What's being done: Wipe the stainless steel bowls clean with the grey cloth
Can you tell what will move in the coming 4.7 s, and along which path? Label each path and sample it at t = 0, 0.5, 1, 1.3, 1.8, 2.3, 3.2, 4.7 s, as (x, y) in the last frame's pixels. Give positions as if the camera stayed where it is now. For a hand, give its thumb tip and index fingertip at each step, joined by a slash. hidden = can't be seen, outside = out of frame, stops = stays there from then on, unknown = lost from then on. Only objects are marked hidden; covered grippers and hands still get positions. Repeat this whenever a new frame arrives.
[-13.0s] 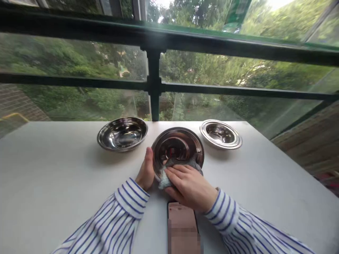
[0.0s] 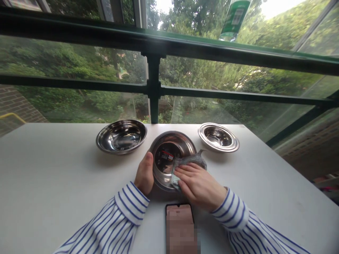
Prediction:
round stainless steel bowl: (173, 161) (174, 161) (175, 165) (173, 166) (177, 167) (176, 166) (178, 180) (175, 172)
grey cloth: (186, 168) (190, 162) (188, 175) (185, 178) (180, 150) (180, 157) (171, 171) (168, 172)
left hand: (150, 152)/(162, 146) (151, 151)/(164, 146) (151, 151)/(166, 148) (151, 153)/(162, 150) (155, 154)/(164, 152) (156, 155)/(165, 159) (156, 161)/(159, 172) (152, 159)/(153, 171)
right hand: (178, 182)/(171, 173) (184, 175)/(178, 167) (182, 188)/(175, 188) (179, 187)/(175, 190) (184, 150)/(175, 143) (175, 166)/(169, 161) (170, 177)/(166, 172) (165, 177)/(163, 172)

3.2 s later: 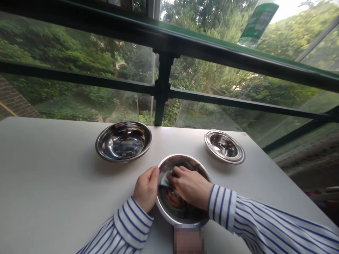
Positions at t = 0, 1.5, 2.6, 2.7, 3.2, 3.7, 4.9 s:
round stainless steel bowl: (183, 190) (180, 182) (183, 186) (183, 187) (182, 185) (182, 183) (179, 183)
grey cloth: (174, 178) (171, 179) (180, 181) (180, 181) (167, 178) (181, 177) (168, 177)
left hand: (160, 168)/(162, 180) (156, 167)/(157, 180) (159, 169)/(161, 182) (159, 170)/(159, 183) (157, 169)/(156, 183) (157, 168)/(159, 181) (153, 165)/(154, 178)
right hand: (173, 185)/(168, 178) (169, 186)/(165, 179) (184, 184)/(181, 183) (184, 184)/(182, 183) (171, 185)/(166, 182) (179, 174)/(181, 174) (169, 183)/(165, 178)

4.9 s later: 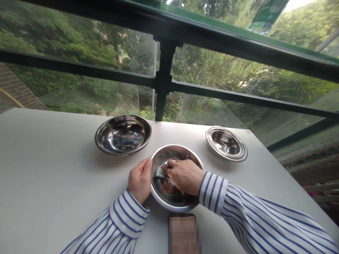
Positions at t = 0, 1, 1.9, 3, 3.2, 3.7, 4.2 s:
round stainless steel bowl: (177, 178) (177, 174) (178, 181) (177, 184) (177, 185) (177, 182) (178, 182)
grey cloth: (167, 172) (168, 178) (168, 177) (168, 181) (167, 181) (166, 172) (164, 184)
left hand: (153, 159)/(153, 172) (152, 163)/(152, 169) (155, 164)/(158, 163) (151, 163)/(152, 169) (154, 163)/(158, 161) (153, 166)/(157, 170) (154, 166)/(156, 174)
right hand: (168, 178)/(164, 172) (172, 181)/(161, 179) (170, 189)/(163, 175) (173, 192)/(160, 185) (171, 192)/(160, 187) (167, 187)/(164, 173) (169, 197)/(159, 189)

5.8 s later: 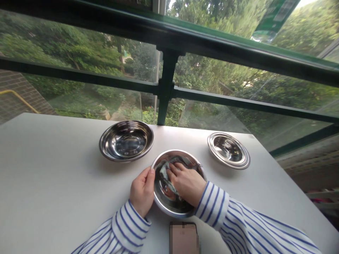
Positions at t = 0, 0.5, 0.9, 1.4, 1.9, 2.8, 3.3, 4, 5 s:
grey cloth: (171, 174) (169, 189) (171, 171) (171, 192) (162, 183) (169, 187) (174, 187) (169, 177) (177, 175)
left hand: (156, 169)/(159, 177) (156, 168)/(162, 171) (157, 169)/(162, 175) (157, 169)/(160, 177) (154, 170)/(158, 175) (154, 170)/(160, 174) (156, 170)/(162, 172) (154, 168)/(159, 164) (155, 168)/(161, 162)
right hand: (170, 181)/(166, 170) (173, 195)/(169, 201) (174, 177)/(168, 168) (179, 198)/(180, 203) (163, 188)/(162, 189) (172, 187)/(171, 190) (178, 188)/(171, 186) (166, 185)/(165, 176) (173, 176)/(171, 174)

